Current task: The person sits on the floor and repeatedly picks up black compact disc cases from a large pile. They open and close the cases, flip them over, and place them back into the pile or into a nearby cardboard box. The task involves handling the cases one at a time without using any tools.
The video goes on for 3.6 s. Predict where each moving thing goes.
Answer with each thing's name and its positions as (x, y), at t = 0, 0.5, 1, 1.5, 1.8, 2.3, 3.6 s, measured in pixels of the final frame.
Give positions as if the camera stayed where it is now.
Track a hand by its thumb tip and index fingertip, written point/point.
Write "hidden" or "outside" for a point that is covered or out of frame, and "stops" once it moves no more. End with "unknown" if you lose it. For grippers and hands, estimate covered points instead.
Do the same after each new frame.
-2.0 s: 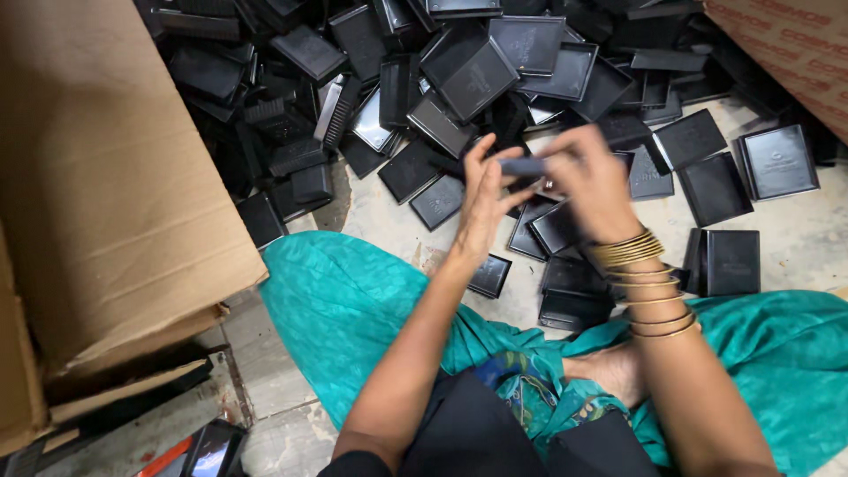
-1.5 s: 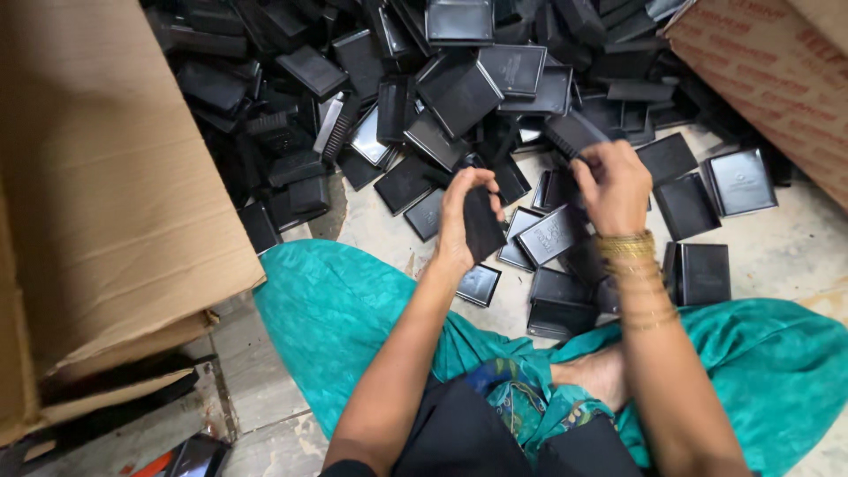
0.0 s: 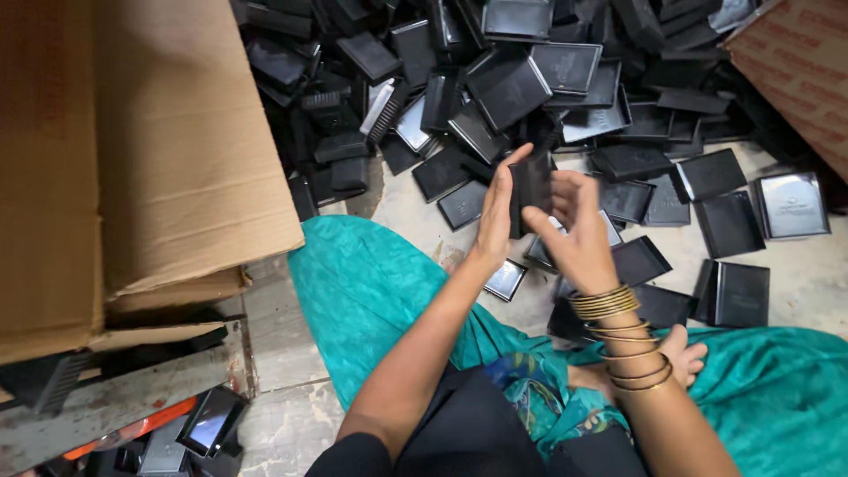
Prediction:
black plastic case half: (522, 193) (514, 199) (518, 217) (750, 111) hidden hidden hidden
black ribbed case half: (538, 189) (529, 199) (524, 213) (760, 110) hidden hidden hidden
black ribbed case half: (629, 162) (629, 162) (629, 162) (629, 162) (629, 162) (593, 180) (514, 230)
black plastic case half: (620, 200) (620, 200) (620, 200) (620, 200) (620, 200) hidden (618, 179)
left hand: (495, 168)/(526, 148) (492, 168)/(523, 147) (469, 170)/(492, 181) (475, 166)/(503, 160) (478, 166)/(503, 163) (531, 175)/(545, 154) (509, 213)/(513, 197)
right hand: (531, 214)/(561, 175) (515, 224)/(544, 169) (518, 239)/(530, 208) (695, 184)/(702, 180) (681, 155)/(684, 127) (595, 182)/(604, 154) (608, 194)/(624, 172)

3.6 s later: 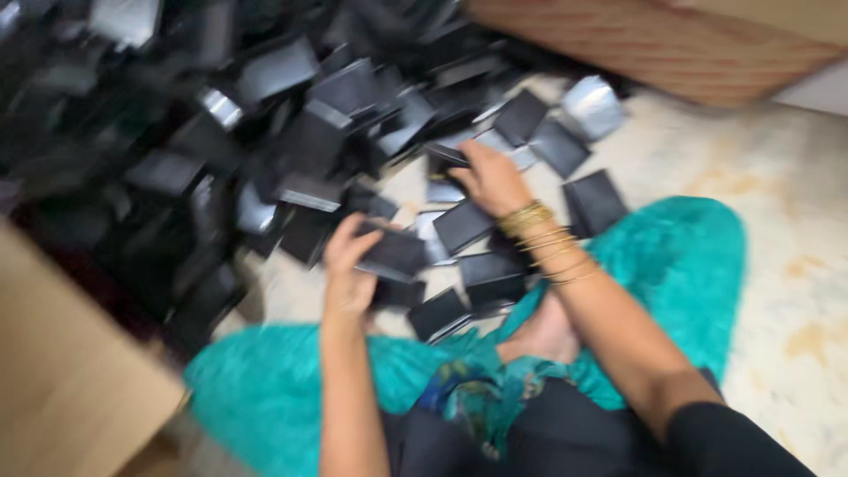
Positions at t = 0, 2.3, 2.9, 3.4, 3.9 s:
black ribbed case half: (390, 252) hidden (361, 227) (379, 252) hidden
black plastic case half: (450, 159) hidden (372, 225) (382, 247) hidden
left hand: (378, 240)/(375, 222) (341, 216)/(359, 189) (312, 225)/(348, 195) (315, 218)/(355, 239) (449, 284)/(442, 312)
right hand: (455, 173)/(456, 148) (501, 289)/(509, 271) (381, 275)/(382, 205) (397, 278)/(405, 251) (485, 105)/(480, 78)

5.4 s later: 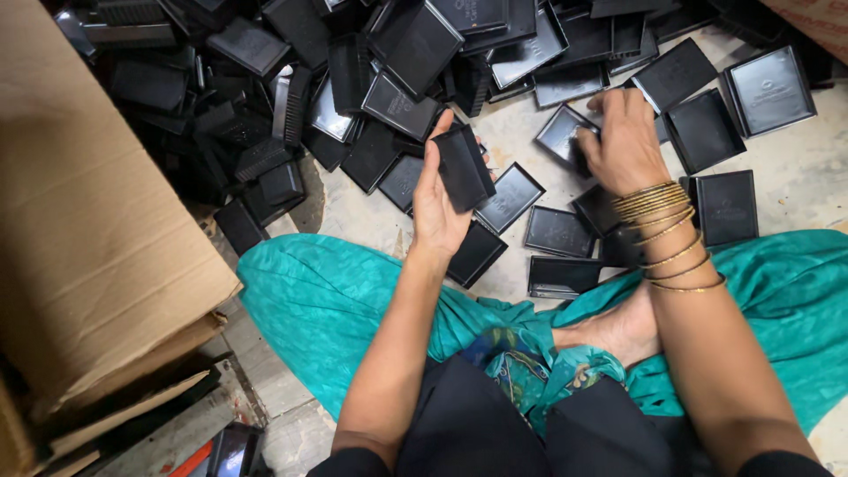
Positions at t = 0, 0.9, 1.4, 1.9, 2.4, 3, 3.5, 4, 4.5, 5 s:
black plastic case half: (462, 167) (474, 179) (467, 220) (809, 24) hidden hidden hidden hidden hidden hidden
glossy black case half: (568, 138) (491, 174) (472, 207) (795, 6) hidden hidden hidden hidden hidden hidden
black plastic case half: (570, 82) (570, 82) (570, 82) (570, 82) (599, 34) (621, 83) (515, 141) (473, 169) (478, 168) (462, 207)
left hand: (425, 144)/(447, 113) (453, 153)/(467, 114) (401, 155)/(432, 184) (383, 147)/(427, 131) (410, 143)/(444, 141) (465, 147)/(469, 146) (488, 160)/(473, 112) (434, 147)/(456, 106) (443, 155)/(461, 111) (404, 162)/(428, 176)
right hand: (574, 139)/(593, 110) (479, 215)/(493, 132) (475, 232)/(480, 204) (794, 36)/(769, 26) (603, 62)/(619, 32) (613, 137)/(639, 82) (517, 185)/(550, 155) (486, 205)/(508, 185) (472, 217)/(489, 127) (465, 234)/(473, 196)

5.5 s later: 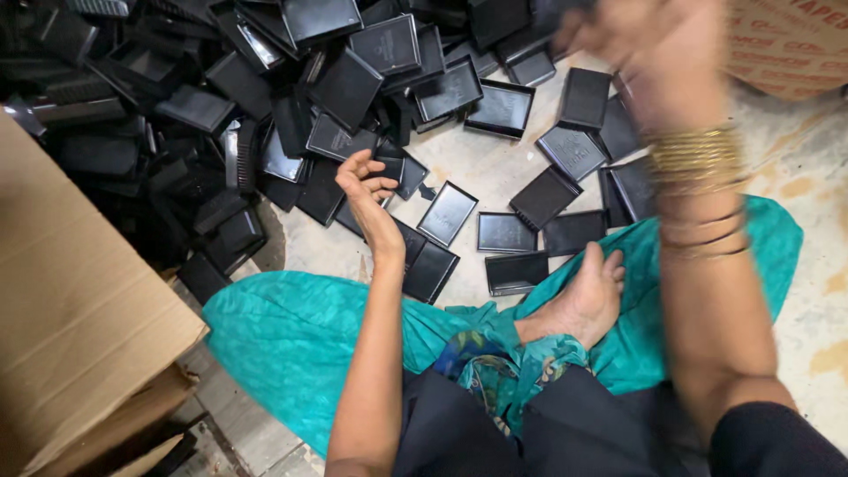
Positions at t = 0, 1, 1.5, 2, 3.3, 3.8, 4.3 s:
black ribbed case half: (584, 98) (424, 186) (406, 198) (412, 193) (423, 230) hidden hidden
shiny embossed case half: (642, 80) (643, 72) (611, 74) (593, 77) (433, 221) hidden hidden
left hand: (340, 177)/(368, 150) (418, 178)/(414, 164) (391, 176)/(406, 148) (382, 168)/(404, 141) (378, 179)/(400, 195) (423, 414)/(472, 376) unknown
right hand: (556, 62)/(565, 39) (626, 97)/(655, 70) (605, 111)/(631, 86) (576, 97)/(613, 72) (440, 244)/(450, 217) (669, 37)/(682, 31) (576, 131)/(586, 129)

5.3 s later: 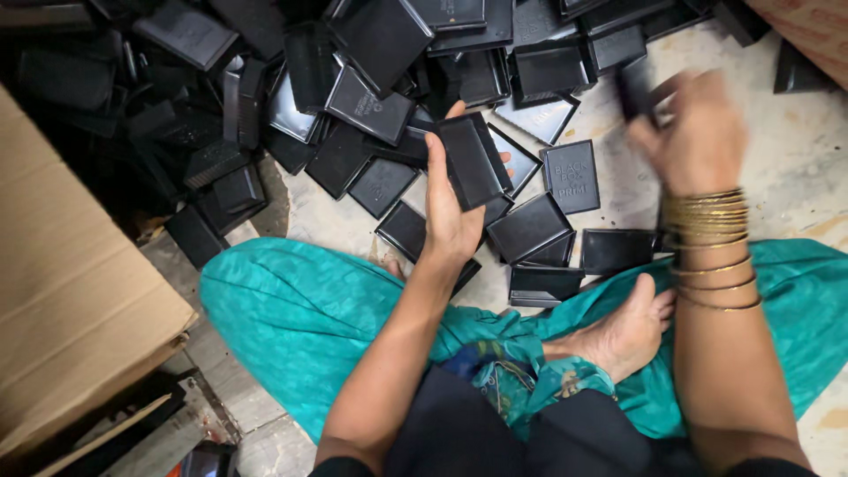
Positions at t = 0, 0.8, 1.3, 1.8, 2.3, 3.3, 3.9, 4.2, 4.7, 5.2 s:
black plastic case half: (472, 160) (482, 182) (487, 203) (379, 113) (364, 195) stops
glossy black case half: (636, 93) (568, 134) (511, 141) (552, 122) (539, 129) (494, 160) (494, 165) (498, 160) (478, 212) hidden
black plastic case half: hidden hidden hidden hidden (425, 145) (468, 164) (476, 171) (482, 166) (473, 219) hidden
left hand: (428, 138)/(462, 105) (443, 130)/(469, 96) (461, 139)/(478, 98) (453, 153)/(441, 101) (454, 173)/(436, 119) (451, 145)/(470, 98) (453, 151)/(471, 104) (466, 159)/(479, 106) (429, 141)/(444, 168) (517, 192)/(521, 200)
right hand: (640, 131)/(671, 110) (563, 161)/(587, 143) (512, 186)/(550, 99) (540, 162)/(578, 82) (531, 172)/(562, 95) (486, 211)/(517, 117) (481, 215)/(509, 118) (485, 218)/(512, 117) (483, 243)/(500, 206) outside

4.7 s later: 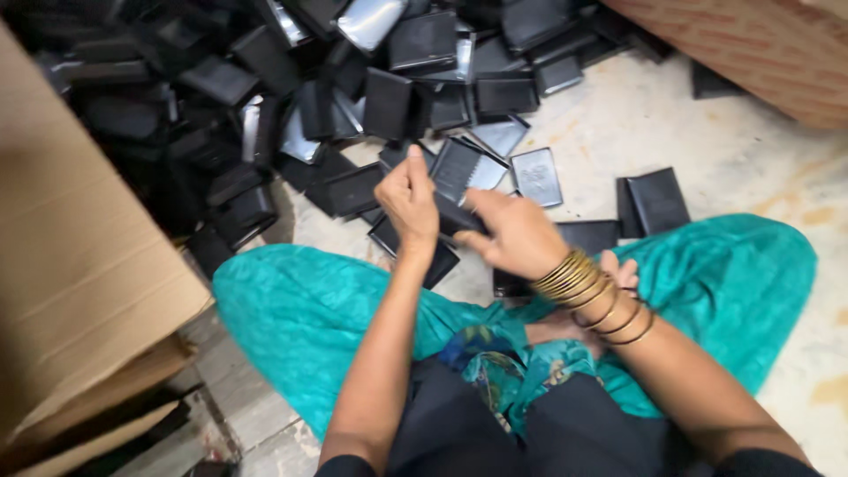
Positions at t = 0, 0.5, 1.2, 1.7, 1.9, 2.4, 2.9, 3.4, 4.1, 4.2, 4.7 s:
black embossed case half: (457, 167) (457, 167) (457, 167) (458, 158) (498, 159) (453, 153) (467, 164) (475, 164) (459, 205) (445, 208) hidden
black plastic case half: (657, 201) (657, 201) (610, 128) (561, 132) (532, 151) (482, 166) (492, 158) (488, 162) (465, 201) (452, 204) hidden
black plastic case half: (628, 207) (628, 207) (590, 119) (597, 106) stops
left hand: (410, 153)/(427, 179) (485, 187)/(492, 199) (481, 193)/(469, 183) (468, 184)/(456, 146) (468, 181)/(490, 161) (448, 155)/(437, 134) (439, 155)/(460, 124) (453, 158)/(468, 127) (406, 153)/(425, 178) (385, 154)/(416, 183) (381, 147)/(403, 134)
right hand: (462, 238)/(474, 204) (721, 26)/(688, 31) (594, 157)/(630, 124) (549, 158)/(576, 128) (530, 154)/(537, 139) (486, 207)/(496, 167) (489, 184)/(511, 119) (477, 189)/(500, 119) (464, 224)/(463, 184) (458, 234)/(463, 203) (707, 25)/outside

